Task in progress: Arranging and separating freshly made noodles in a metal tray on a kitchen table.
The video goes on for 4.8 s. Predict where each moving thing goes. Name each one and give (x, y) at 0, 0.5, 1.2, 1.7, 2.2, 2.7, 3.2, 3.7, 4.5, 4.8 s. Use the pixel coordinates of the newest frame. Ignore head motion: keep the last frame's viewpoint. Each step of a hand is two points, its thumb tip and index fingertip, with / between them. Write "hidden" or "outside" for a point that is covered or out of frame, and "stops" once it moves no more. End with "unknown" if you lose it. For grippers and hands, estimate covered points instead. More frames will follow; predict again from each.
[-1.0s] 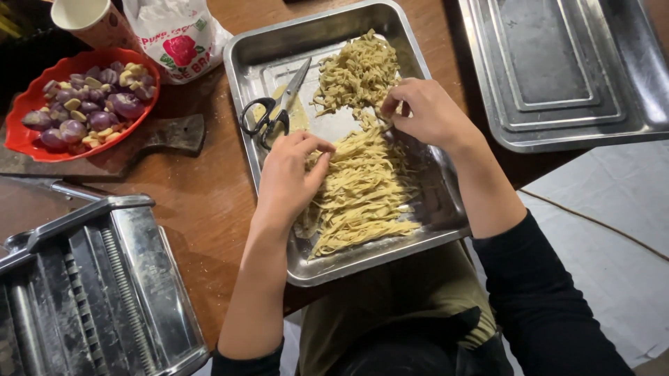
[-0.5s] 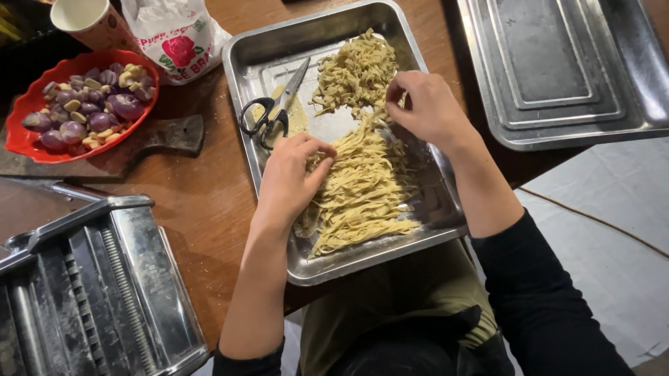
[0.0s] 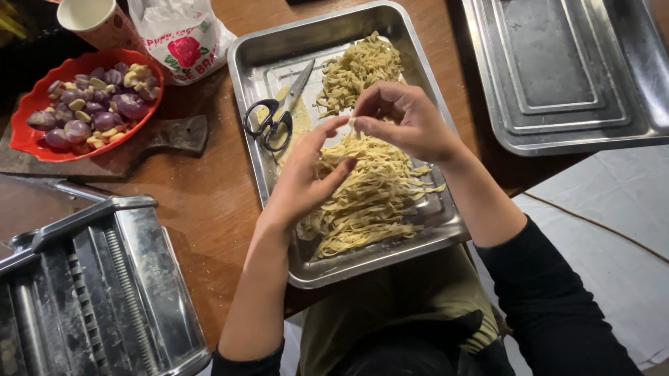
pale yellow noodle strand: hidden (371, 122) (373, 124) (363, 145) hidden hidden hidden hidden hidden hidden
pale yellow noodle strand: hidden hidden hidden hidden hidden (380, 122) (376, 120) (348, 148) hidden hidden
left hand: (355, 162)/(350, 125) (340, 152)/(335, 153) (338, 167)/(341, 156) (354, 157)/(349, 127) (339, 165)/(338, 162) (333, 158)/(339, 155) (334, 156)/(339, 151) (343, 156)/(339, 141) (340, 162)/(345, 159) (339, 161)/(345, 158)
right hand: (358, 123)/(354, 117) (385, 120)/(381, 113) (376, 132)/(381, 118) (359, 136)/(356, 130) (375, 138)/(377, 135) (379, 126)/(383, 120) (375, 125)/(377, 119) (354, 142)/(345, 140) (364, 115)/(368, 104) (355, 104)/(355, 95)

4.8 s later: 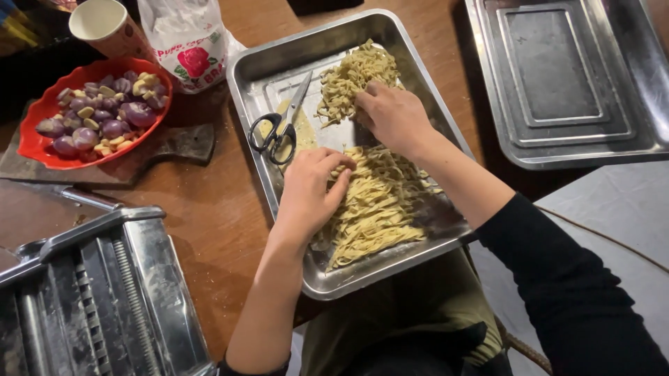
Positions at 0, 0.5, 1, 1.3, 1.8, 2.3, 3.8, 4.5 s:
pale yellow noodle strand: hidden (384, 117) (379, 108) (376, 106) (388, 105) (391, 108) (347, 147) hidden
left hand: (348, 174)/(353, 171) (345, 166)/(351, 158) (327, 141)/(333, 133) (332, 146)/(339, 140) (331, 143)/(337, 138) (331, 140)/(337, 135) (361, 151)/(351, 124) (346, 151)/(345, 151)
right hand: (363, 116)/(363, 107) (372, 104)/(370, 94) (379, 110)/(380, 100) (370, 116)/(372, 101) (384, 100)/(382, 98) (391, 93)/(382, 74) (355, 137)/(346, 135) (375, 114)/(375, 104)

